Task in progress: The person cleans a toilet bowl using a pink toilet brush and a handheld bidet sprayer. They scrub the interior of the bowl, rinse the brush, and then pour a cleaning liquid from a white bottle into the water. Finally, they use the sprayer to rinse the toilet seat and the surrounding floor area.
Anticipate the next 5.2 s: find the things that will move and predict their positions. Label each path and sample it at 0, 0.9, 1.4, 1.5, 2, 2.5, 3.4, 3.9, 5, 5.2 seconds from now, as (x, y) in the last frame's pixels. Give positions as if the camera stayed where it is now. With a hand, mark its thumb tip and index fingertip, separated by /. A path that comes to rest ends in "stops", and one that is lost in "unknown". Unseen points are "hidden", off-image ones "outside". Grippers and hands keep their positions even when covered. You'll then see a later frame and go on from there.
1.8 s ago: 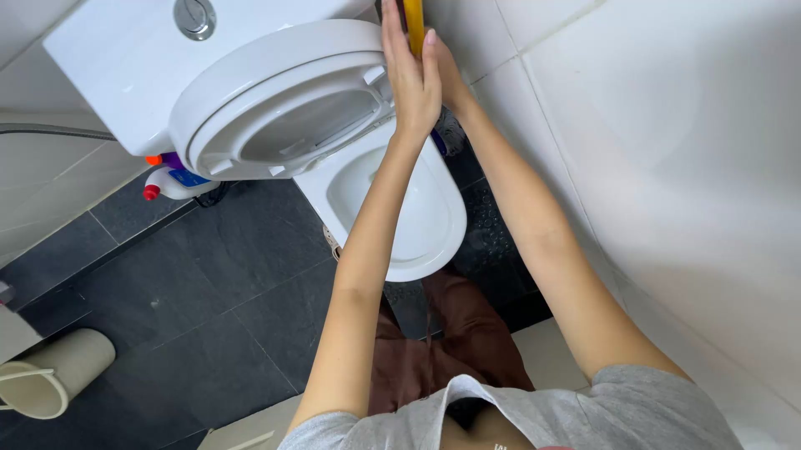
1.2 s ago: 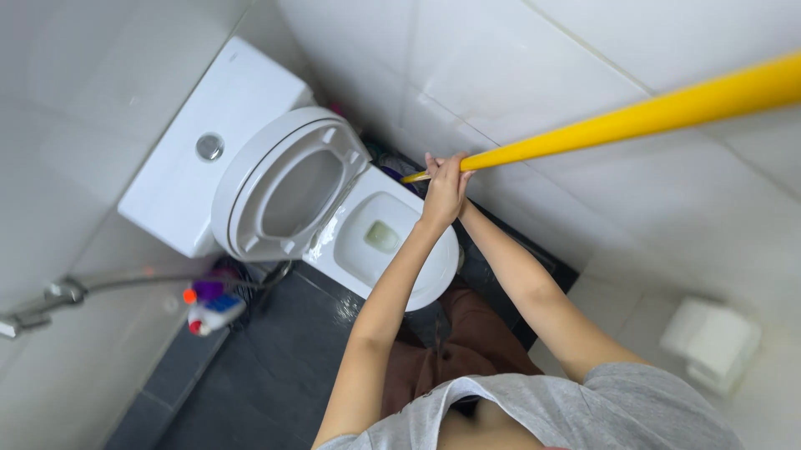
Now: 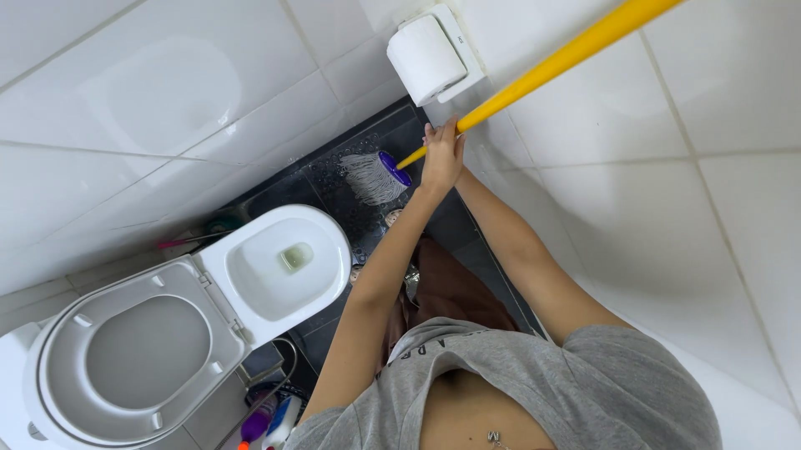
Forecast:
yellow-handled string mop: (476, 117) (594, 27) stops
pink toilet brush: (188, 240) (188, 240) (188, 240) (188, 240) (188, 240) (188, 240) (263, 91) (259, 141) (291, 254) (298, 247)
left hand: (461, 134)/(452, 113) (439, 88)/(429, 79) (338, 118)/(331, 118) (324, 113)/(317, 112) (305, 111)/(300, 110) (306, 116)/(302, 115) (287, 102)/(283, 101) (312, 148)/(334, 136) (399, 193)/(416, 186) (393, 189)/(406, 183)
right hand: (480, 74)/(462, 76) (431, 100)/(427, 113) (329, 99)/(329, 98) (313, 94)/(312, 93) (309, 116)/(306, 110) (296, 128)/(294, 120) (281, 101)/(281, 93) (311, 131)/(303, 130) (388, 192)/(377, 184) (395, 170)/(381, 170)

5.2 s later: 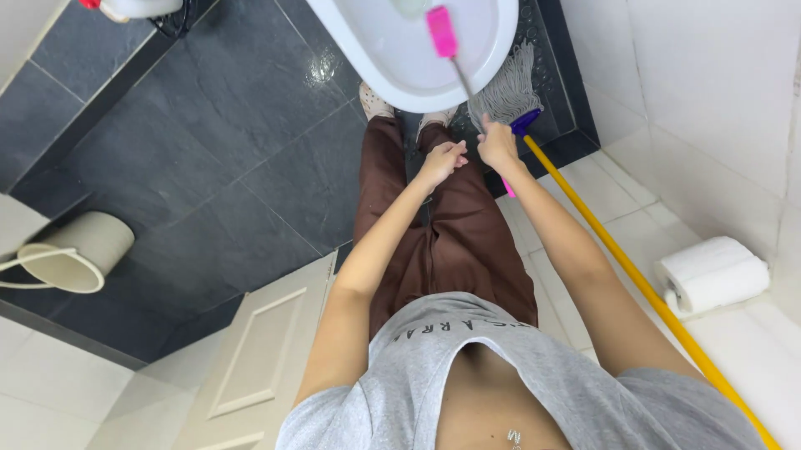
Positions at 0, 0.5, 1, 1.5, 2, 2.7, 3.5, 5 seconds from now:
pink toilet brush: (471, 98) (455, 46) (457, 27) (472, 10) (499, 31) (476, 49) (415, 15) (405, 9)
left hand: (463, 141)/(466, 153) (421, 86)/(437, 96) (432, 84)/(446, 95) (425, 93)/(436, 103) (463, 80)/(473, 89) (451, 86)/(458, 95) (424, 73)/(412, 73) (405, 69)/(390, 62)
right hand: (483, 137)/(485, 112) (461, 76)/(455, 67) (464, 54)/(461, 62) (480, 49)/(485, 41) (507, 81)/(513, 61) (478, 112)/(493, 76) (411, 54)/(412, 47) (395, 44)/(393, 50)

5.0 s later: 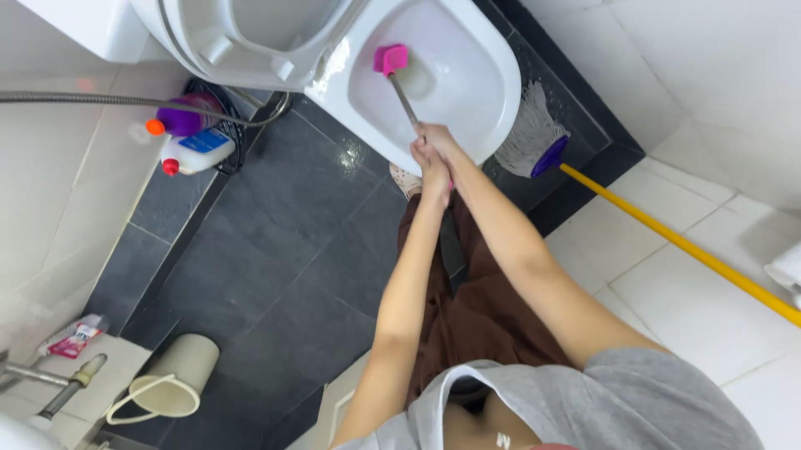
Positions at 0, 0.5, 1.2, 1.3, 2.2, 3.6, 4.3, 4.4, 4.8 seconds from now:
pink toilet brush: (414, 119) (425, 88) (452, 172) (456, 179) (445, 204) (461, 190) (461, 171) (462, 172) (458, 182)
left hand: (431, 149)/(416, 143) (437, 132)/(415, 114) (479, 203)/(486, 199) (479, 208)/(477, 203) (441, 242)/(449, 262) (447, 231)/(448, 254) (448, 213)/(448, 236) (449, 216)/(451, 242) (451, 218)/(455, 245)
right hand: (416, 125)/(416, 130) (431, 99)/(432, 116) (460, 184)/(459, 176) (462, 195)/(467, 198) (447, 216)/(441, 220) (459, 198)/(450, 204) (459, 179)/(451, 188) (461, 184)/(451, 192) (456, 186)/(452, 195)

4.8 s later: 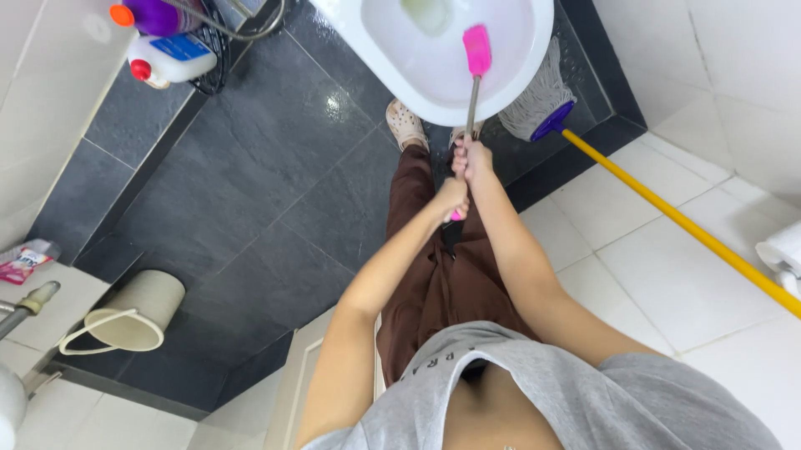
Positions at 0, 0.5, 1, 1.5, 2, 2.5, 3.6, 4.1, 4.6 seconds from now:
pink toilet brush: (471, 119) (475, 114) (447, 100) (470, 145) (444, 122) (448, 117) (431, 81) stops
left hand: (462, 157)/(464, 187) (472, 166)/(473, 181) (448, 129)/(455, 150) (489, 194)/(500, 212) (466, 164)/(478, 174) (471, 156)/(481, 169) (445, 122)/(459, 135) (445, 122)/(458, 134) (439, 115)/(449, 129)
right hand: (466, 126)/(461, 135) (472, 129)/(464, 137) (444, 105)/(443, 116) (475, 160)/(469, 153) (450, 138)/(448, 136) (451, 128)/(449, 132) (433, 89)/(430, 85) (431, 84)/(430, 87) (427, 86)/(427, 93)

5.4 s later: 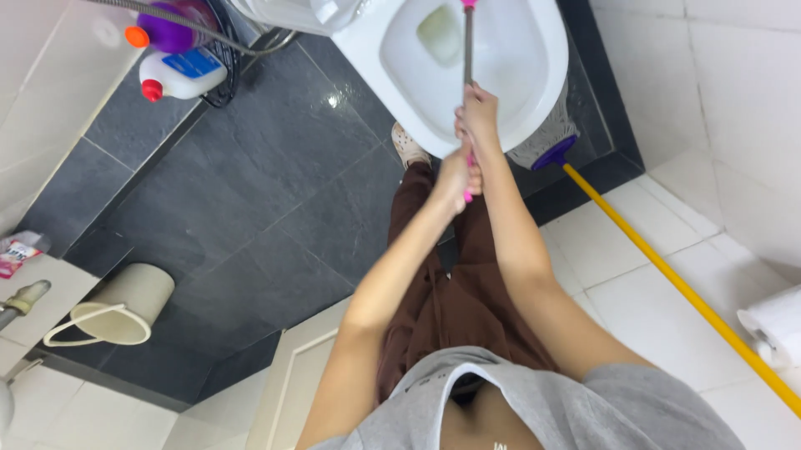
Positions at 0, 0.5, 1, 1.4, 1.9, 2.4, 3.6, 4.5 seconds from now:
pink toilet brush: (468, 81) (474, 82) (441, 121) (446, 132) (428, 127) (436, 128) (474, 185) (459, 160)
left hand: (466, 131)/(472, 154) (480, 121)/(487, 141) (454, 166)/(466, 183) (447, 157)/(457, 170) (435, 150)/(442, 165) (442, 157)/(450, 169) (462, 222)/(460, 242) (450, 191)/(452, 211)
right hand: (467, 84)/(462, 80) (474, 81)/(472, 81) (442, 131)/(437, 131) (455, 151)/(445, 159) (437, 144)/(428, 152) (447, 150)/(440, 157) (470, 215)/(461, 220) (458, 187)/(450, 193)

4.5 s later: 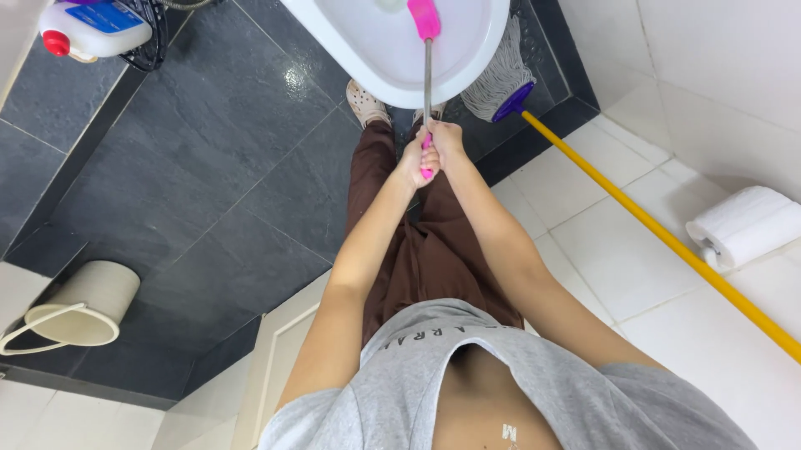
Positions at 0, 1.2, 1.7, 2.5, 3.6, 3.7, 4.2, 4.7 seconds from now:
pink toilet brush: (428, 87) (439, 70) (454, 93) (433, 79) (401, 63) (411, 69) (405, 39) (399, 44)
left hand: (422, 125)/(425, 146) (442, 98)/(446, 117) (446, 138)/(448, 160) (441, 115)/(449, 134) (407, 102)/(417, 122) (414, 108)/(419, 129) (408, 67)/(414, 85) (406, 78)/(414, 96)
right hand: (430, 119)/(423, 127) (446, 90)/(444, 103) (455, 129)/(451, 131) (445, 106)/(443, 103) (410, 89)/(406, 89) (418, 96)/(415, 94) (413, 57)/(410, 59) (411, 69)/(406, 72)

